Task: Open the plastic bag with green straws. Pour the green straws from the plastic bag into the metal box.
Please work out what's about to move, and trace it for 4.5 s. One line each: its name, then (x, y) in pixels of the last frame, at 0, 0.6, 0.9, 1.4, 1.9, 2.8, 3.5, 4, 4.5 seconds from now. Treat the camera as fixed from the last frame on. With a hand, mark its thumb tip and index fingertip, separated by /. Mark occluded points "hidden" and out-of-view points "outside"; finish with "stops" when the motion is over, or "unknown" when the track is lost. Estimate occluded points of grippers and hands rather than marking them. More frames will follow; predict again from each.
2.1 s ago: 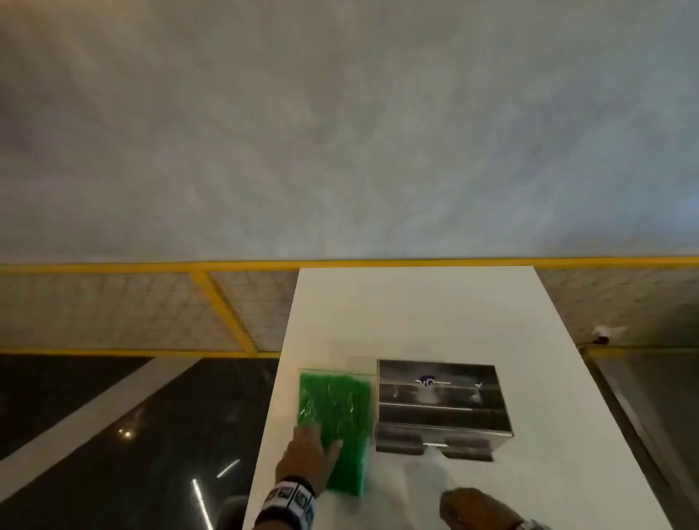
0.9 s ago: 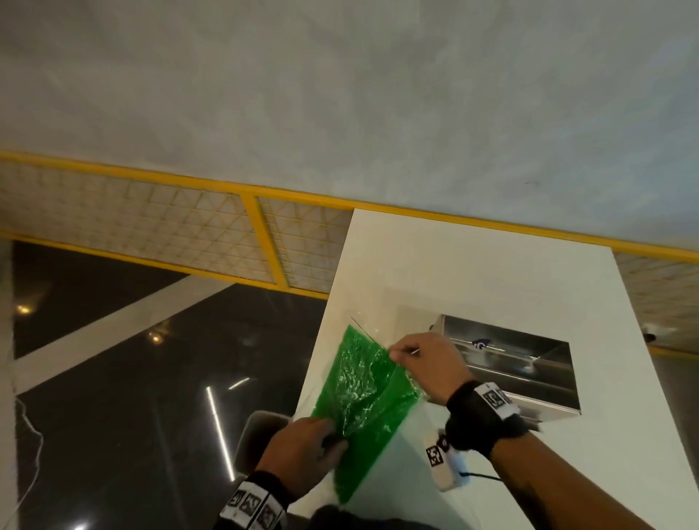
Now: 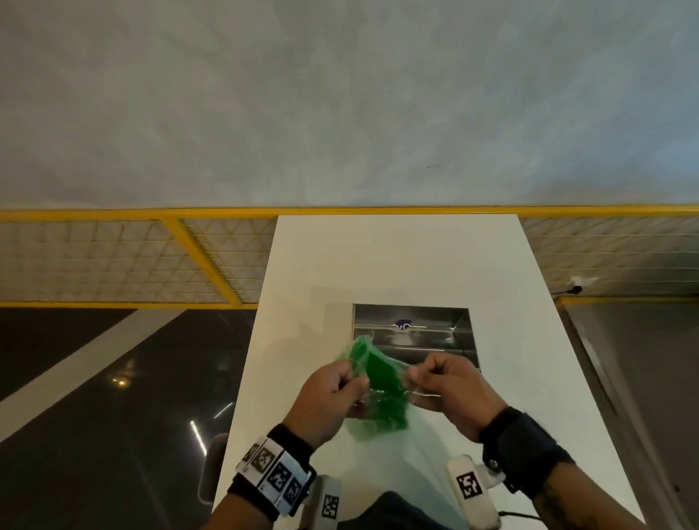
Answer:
clear plastic bag: (378, 390) (380, 405) (384, 408) (365, 392) (372, 403) (389, 405) (367, 389) (376, 386) hidden
bunch of green straws: (381, 391) (385, 405) (390, 416) (368, 403) (371, 398) (395, 387) (359, 367) (368, 369) hidden
left hand: (363, 380)/(358, 395) (329, 407)/(326, 402) (355, 401)/(353, 378) (383, 437)/(358, 349) (383, 431)/(368, 369) (396, 430)/(388, 388) (382, 403)/(360, 363) (382, 410)/(372, 366) unknown
right hand: (411, 372)/(418, 379) (440, 383)/(429, 394) (407, 399)/(379, 363) (407, 433)/(382, 361) (385, 425)/(374, 382) (389, 420)/(380, 393) (378, 395)/(369, 377) (403, 413)/(396, 392) unknown

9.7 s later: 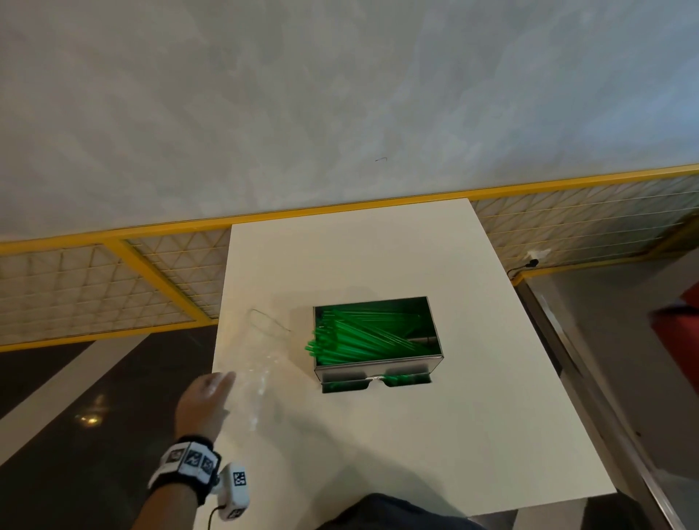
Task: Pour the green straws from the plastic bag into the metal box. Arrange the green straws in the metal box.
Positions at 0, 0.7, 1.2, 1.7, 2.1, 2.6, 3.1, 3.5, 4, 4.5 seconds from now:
bunch of green straws: (366, 337) (366, 337) (369, 334) (382, 326) (380, 329) (369, 336) (360, 340) (360, 337) (366, 336) (367, 335)

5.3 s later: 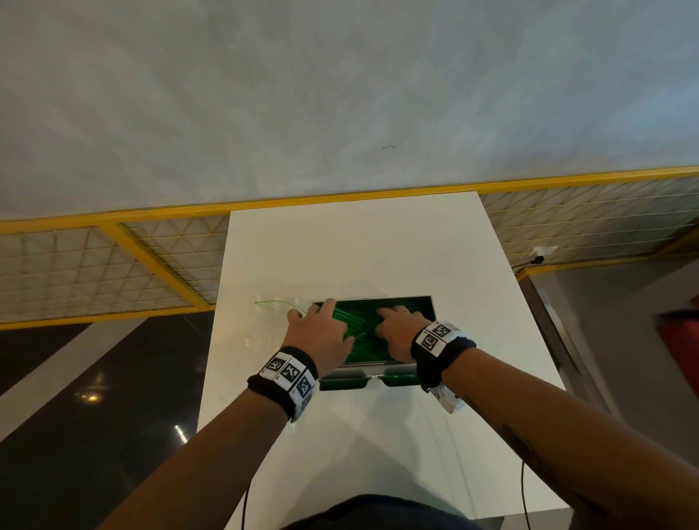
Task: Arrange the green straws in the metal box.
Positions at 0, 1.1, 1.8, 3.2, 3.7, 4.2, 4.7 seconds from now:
bunch of green straws: (366, 331) (369, 335) (364, 333) (356, 330) (360, 333) (354, 335) (351, 337)
left hand: (351, 335)/(336, 341) (347, 334)/(340, 317) (363, 357)/(346, 337) (360, 369)/(349, 357) (355, 359)/(343, 349) (329, 341)/(329, 344) (305, 342)/(316, 340)
right hand: (393, 346)/(382, 340) (398, 320)/(407, 326) (387, 335)/(377, 331) (378, 345)/(362, 342) (390, 354)/(372, 352) (372, 361)/(378, 343) (380, 354)/(381, 348)

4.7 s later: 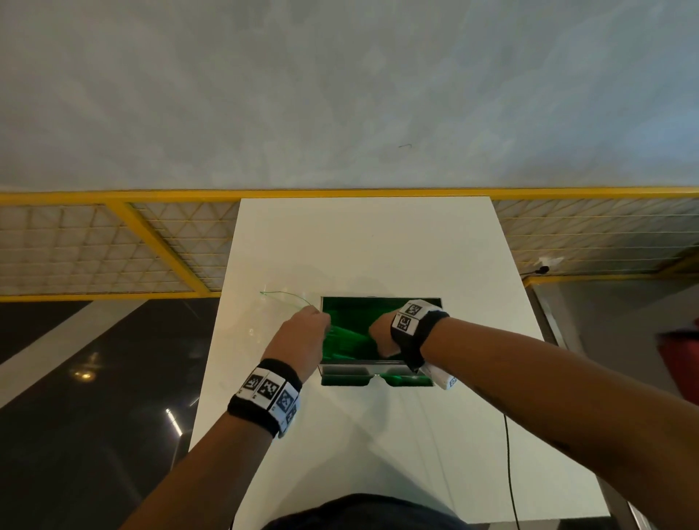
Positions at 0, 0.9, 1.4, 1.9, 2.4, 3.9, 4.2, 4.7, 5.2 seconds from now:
bunch of green straws: (358, 333) (355, 326) (350, 332) (348, 331) (357, 330) (366, 325) stops
left hand: (312, 335)/(324, 335) (326, 343)/(329, 336) (314, 340)/(320, 334) (312, 324)/(315, 308) (289, 288)/(283, 270) (382, 355)/(351, 364) (392, 365)/(352, 367) (396, 360)/(356, 370) (396, 358)/(354, 373)
right hand: (385, 353)/(387, 347) (362, 356)/(350, 348) (343, 359)/(342, 339) (348, 331)/(345, 329) (351, 315)/(350, 314) (386, 339)/(374, 339) (389, 344)/(383, 349) (391, 329)/(387, 331) (398, 341)/(393, 345)

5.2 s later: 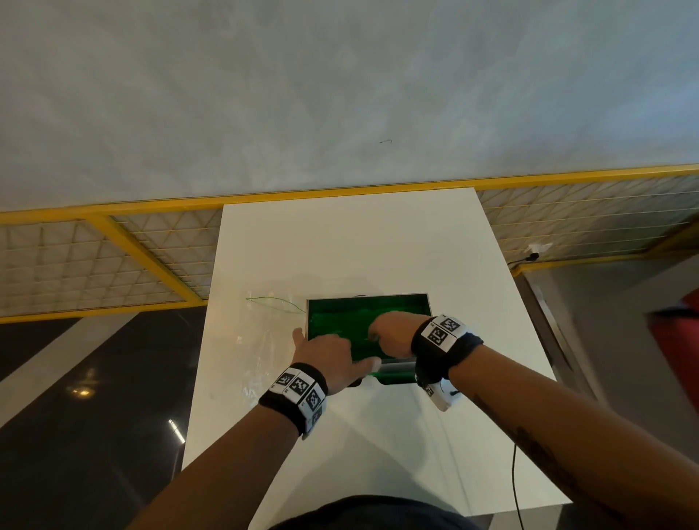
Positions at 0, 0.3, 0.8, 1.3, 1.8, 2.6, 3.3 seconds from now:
left hand: (383, 357)/(343, 375) (385, 360)/(346, 359) (385, 361)/(345, 348) (388, 362)/(342, 352) (381, 369)/(346, 378) (383, 353)/(346, 359) (387, 370)/(341, 382)
right hand: (386, 339)/(381, 343) (385, 353)/(386, 357) (376, 357)/(372, 353) (380, 345)/(380, 350) (397, 339)/(392, 341) (392, 348)/(394, 358) (379, 344)/(388, 350)

